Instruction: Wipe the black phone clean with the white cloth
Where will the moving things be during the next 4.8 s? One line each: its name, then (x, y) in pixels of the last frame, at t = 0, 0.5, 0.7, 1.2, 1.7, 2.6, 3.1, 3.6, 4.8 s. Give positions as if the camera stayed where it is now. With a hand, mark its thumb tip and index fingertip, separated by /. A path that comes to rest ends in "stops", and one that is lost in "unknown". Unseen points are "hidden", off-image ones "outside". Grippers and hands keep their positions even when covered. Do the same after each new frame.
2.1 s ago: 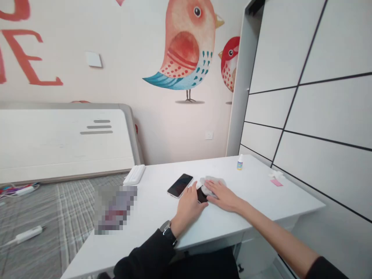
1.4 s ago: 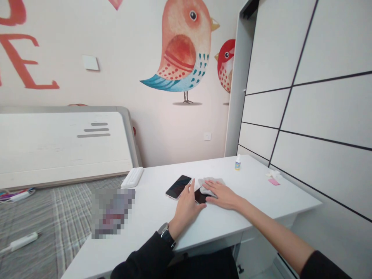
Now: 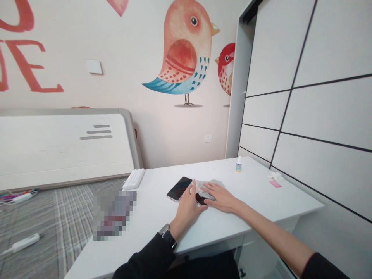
black phone with silver back: (205, 195) (216, 187) (215, 188) (213, 189) (206, 194) (213, 190) (208, 193) (213, 190) (209, 192)
white cloth: (208, 188) (209, 187) (208, 189) (206, 193) (213, 185) (206, 193) (214, 191) (208, 190) (215, 183)
right hand: (202, 204)/(199, 191) (204, 201)/(201, 188) (202, 204)/(198, 190) (199, 213)/(196, 194) (207, 195)/(205, 184) (196, 215)/(191, 198) (211, 205)/(206, 191) (195, 205)/(195, 189) (212, 190)/(209, 182)

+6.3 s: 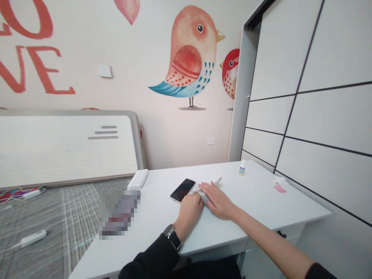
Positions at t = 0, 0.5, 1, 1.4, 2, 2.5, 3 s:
black phone with silver back: (209, 188) (205, 188) (205, 190) (205, 197) (204, 200) stops
white cloth: (202, 191) (205, 183) (203, 186) (202, 188) (201, 190) stops
left hand: (201, 198)/(201, 202) (200, 195)/(198, 201) (198, 198)/(198, 200) (274, 234)/(267, 227) (298, 253)/(291, 250) (297, 254)/(293, 258) (301, 258)/(295, 259)
right hand: (208, 200)/(200, 187) (206, 187)/(202, 181) (203, 186)/(204, 185) (200, 189)/(203, 189) (197, 196)/(201, 192) stops

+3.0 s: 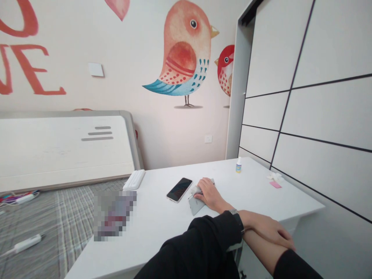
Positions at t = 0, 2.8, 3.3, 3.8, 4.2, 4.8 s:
black phone with silver back: (199, 200) hidden hidden hidden (188, 214) (190, 213)
white cloth: (196, 191) (193, 187) (193, 187) (191, 197) (188, 208) (181, 218)
right hand: (193, 194)/(198, 192) (214, 177)/(218, 184) (211, 179)/(215, 186) unknown

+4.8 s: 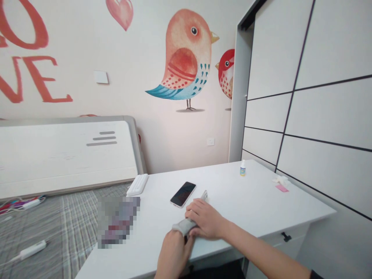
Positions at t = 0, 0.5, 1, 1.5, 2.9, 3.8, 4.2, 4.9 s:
black phone with silver back: (194, 219) (193, 218) (192, 218) (190, 225) (189, 231) (189, 226) (189, 226) (189, 229)
white cloth: (186, 225) (194, 207) (195, 206) (186, 223) (187, 223) (188, 218) (189, 217) (183, 229)
right hand: (193, 235)/(188, 216) (193, 227)/(190, 211) (189, 230)/(189, 208) (188, 240)/(185, 214) (185, 215)/(178, 219) (188, 211)/(185, 214) (190, 207)/(185, 212) (185, 217)/(182, 218)

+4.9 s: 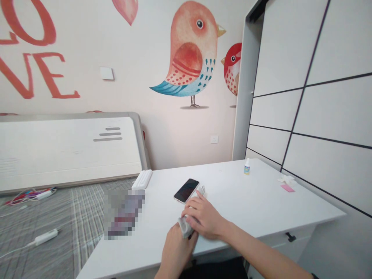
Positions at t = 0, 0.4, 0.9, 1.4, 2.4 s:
white cloth: (187, 223) (191, 212) (191, 210) (190, 210) (189, 217)
right hand: (189, 212)/(185, 213) (190, 208)/(187, 208) (189, 204)/(187, 209) (189, 208)/(188, 210) (187, 220)/(188, 215)

